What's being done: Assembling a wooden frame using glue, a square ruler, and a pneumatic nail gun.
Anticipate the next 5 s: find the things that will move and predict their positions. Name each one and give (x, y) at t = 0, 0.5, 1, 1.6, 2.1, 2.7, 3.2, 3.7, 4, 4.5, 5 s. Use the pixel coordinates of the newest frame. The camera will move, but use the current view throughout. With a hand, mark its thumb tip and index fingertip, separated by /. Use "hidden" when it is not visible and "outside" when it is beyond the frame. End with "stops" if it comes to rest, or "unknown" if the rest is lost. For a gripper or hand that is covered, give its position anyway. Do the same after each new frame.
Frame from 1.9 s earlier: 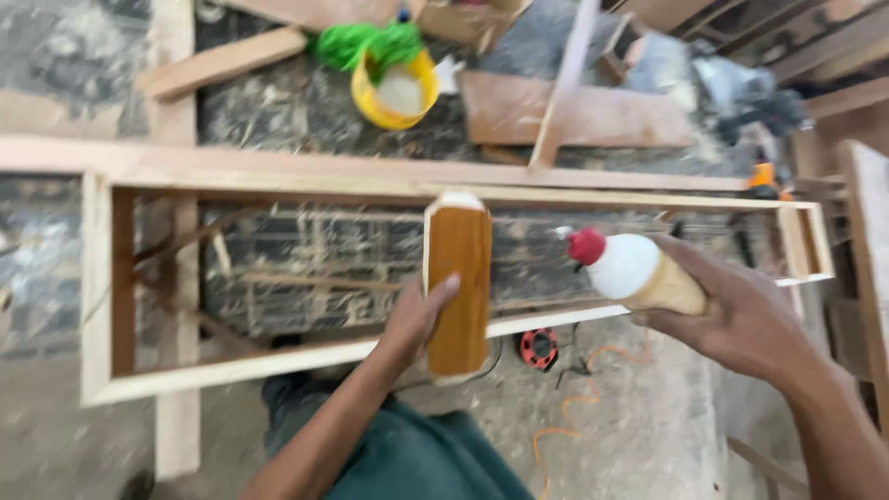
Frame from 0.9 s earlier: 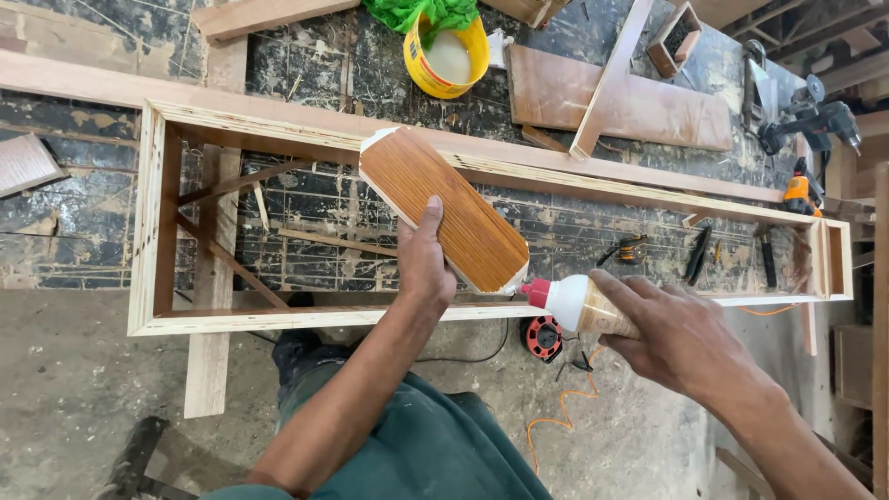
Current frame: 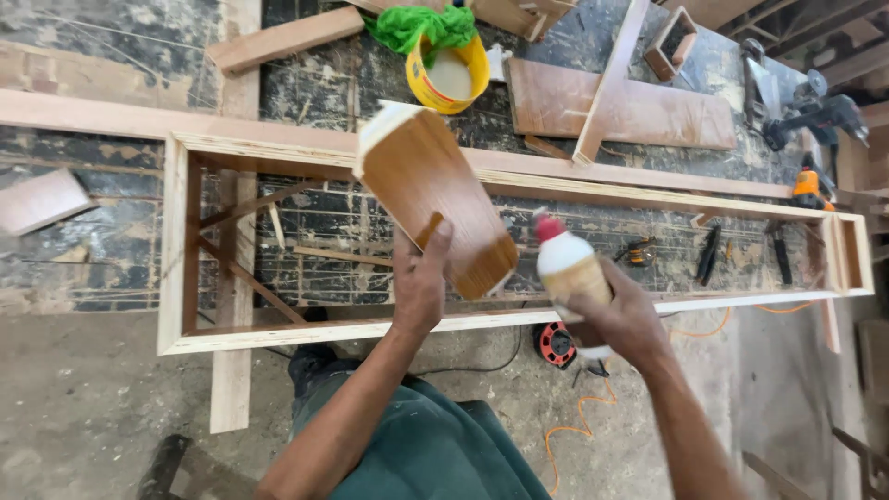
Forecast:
varnished plywood divider piece: (435, 200) (359, 228) (239, 327) (342, 236) (379, 235) (367, 226) (366, 223) (367, 223) (366, 225) (367, 225) (373, 237)
glue bottle with red cap: (572, 279) (567, 272) (546, 216) (589, 235) (589, 244) stops
left hand: (443, 229)/(433, 207) (343, 230)/(353, 208) (212, 398)/(219, 266) (366, 228)/(283, 206) (411, 242)/(330, 196) (406, 237)/(328, 189) (405, 237)/(328, 186) (405, 237)/(328, 184) (405, 236)/(329, 184) (406, 237)/(331, 185) (319, 256)/(287, 233)
right hand: (568, 304)/(579, 269) (552, 288)/(568, 248) (527, 235)/(565, 206) (559, 246)/(589, 235) (545, 285)/(562, 273) (543, 291)/(559, 280) (538, 290)/(555, 277) (532, 290)/(551, 278) (530, 289)/(548, 276) (531, 289)/(549, 277) (556, 296)/(568, 290)

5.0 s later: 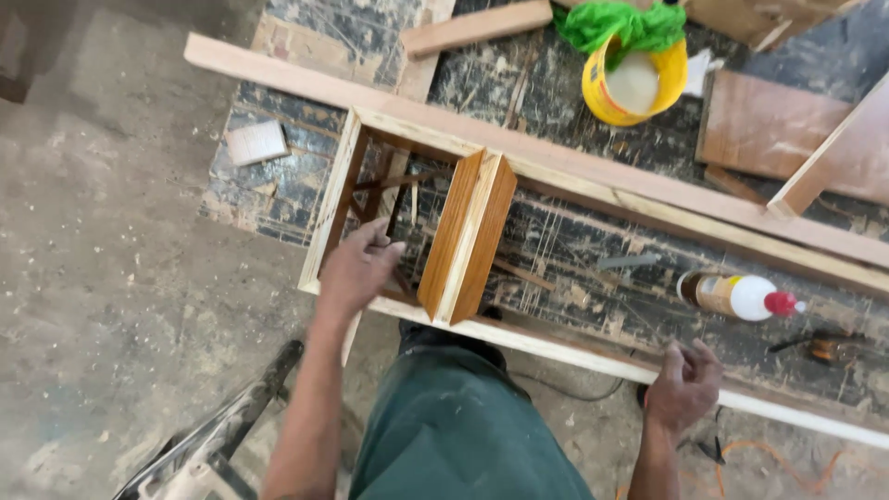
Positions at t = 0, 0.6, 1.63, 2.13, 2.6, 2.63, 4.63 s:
varnished plywood divider piece: (467, 237) (470, 245) (472, 265) stops
left hand: (409, 249)/(385, 219) (429, 321)/(418, 275) unknown
right hand: (673, 344)/(690, 340) (477, 309)/(478, 302) (508, 361)/(509, 334) (584, 432)/(582, 426) (634, 447)/(625, 445) (628, 447)/(622, 445) outside

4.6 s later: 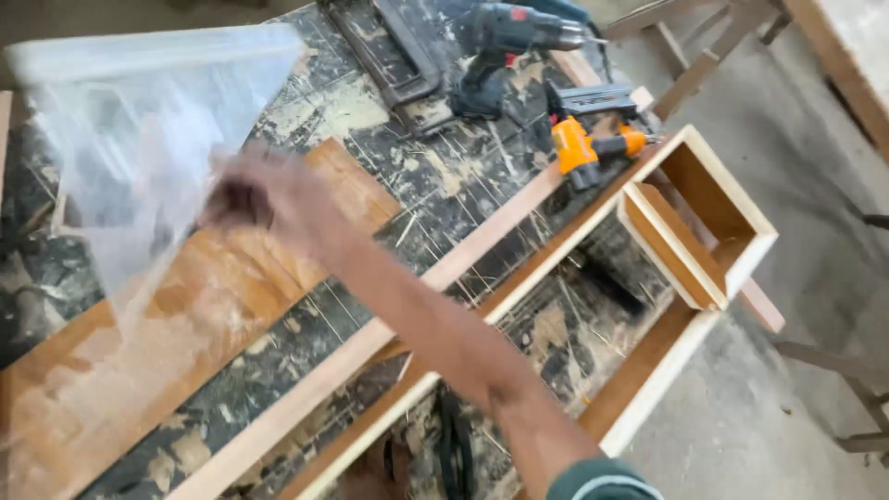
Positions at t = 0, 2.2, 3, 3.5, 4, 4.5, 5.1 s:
black-handled claw hammer: (603, 279) hidden hidden outside outside stops
right hand: (228, 161)/(223, 173) (389, 252)/(387, 229) unknown

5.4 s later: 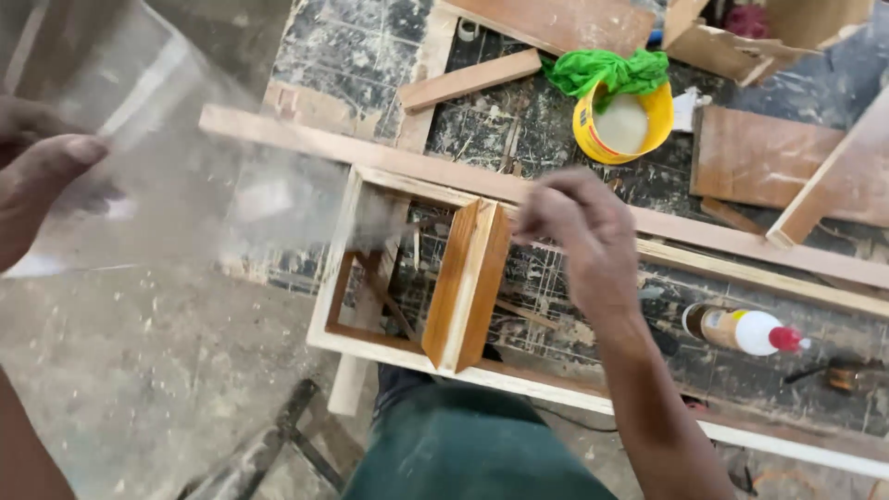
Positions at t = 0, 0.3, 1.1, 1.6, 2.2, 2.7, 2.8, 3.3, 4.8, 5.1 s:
varnished plywood divider piece: (467, 286) (467, 286) (467, 286) (490, 290) (486, 289) (484, 285) stops
clear triangular set square: (167, 174) (391, 209) (419, 232) (408, 232) stops
left hand: (108, 144)/(110, 151) (353, 129)/(327, 151) (422, 182)/(434, 179) (424, 185)/(433, 178) (426, 186)/(435, 180) (424, 189)/(435, 181) (425, 189)/(435, 181) (428, 192)/(436, 184) (426, 198)/(434, 181) (431, 199)/(437, 187)
right hand: (543, 204)/(527, 202) (581, 300)/(569, 299) (553, 305)/(547, 302) (508, 303)/(511, 288) (496, 313)/(503, 296) (482, 320)/(496, 296) (481, 321)/(496, 296) (484, 322)/(497, 297) (493, 241)/(515, 214) (492, 241)/(511, 215)

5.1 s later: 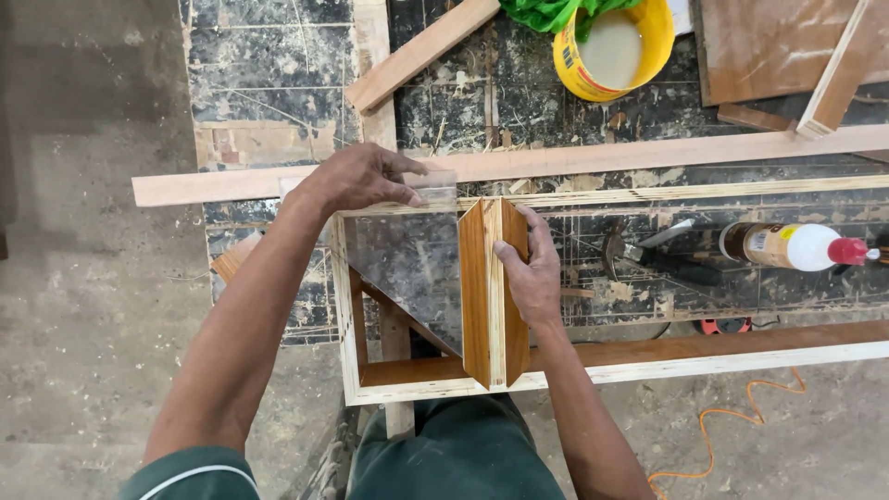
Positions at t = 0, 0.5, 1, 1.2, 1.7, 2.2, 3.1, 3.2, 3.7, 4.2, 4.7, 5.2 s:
varnished plywood divider piece: (495, 293) (494, 293) (494, 289) (494, 289) (496, 294) (494, 293) (492, 292) (493, 292) (494, 291) (492, 292) (497, 280) (499, 269)
right hand: (497, 244)/(516, 207) (498, 244)/(515, 208) (496, 241)/(515, 202) (497, 242)/(516, 203) (500, 244)/(521, 206) (500, 245)/(520, 208) (496, 245)/(517, 206) (496, 245)/(516, 207) (498, 245)/(518, 206) (497, 244)/(517, 204) (497, 240)/(517, 201) (511, 317)/(523, 282)

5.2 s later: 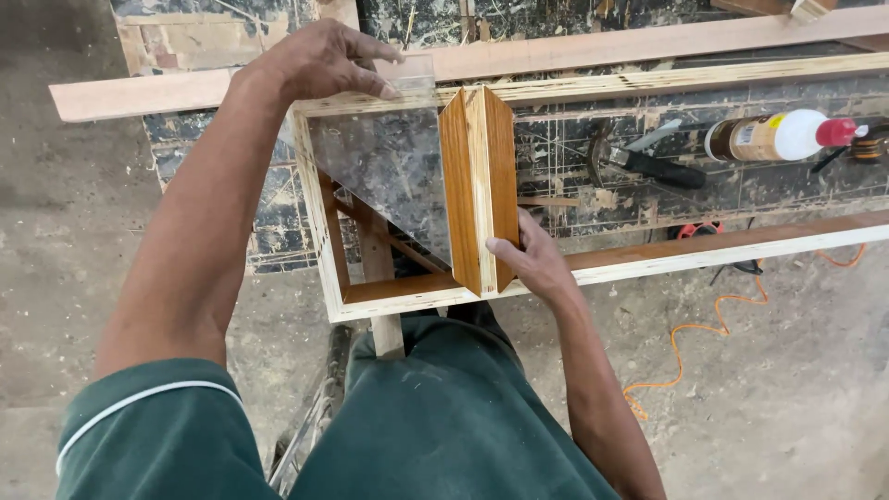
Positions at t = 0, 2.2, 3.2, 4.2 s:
varnished plywood divider piece: (479, 192) (491, 131) (426, 112) (428, 109)
clear triangular set square: (382, 146) outside outside outside
left hand: (392, 98)/(391, 76) outside outside/(406, 26) outside/(407, 21)
right hand: (491, 239)/(504, 207) (566, 188)/(562, 171) outside outside

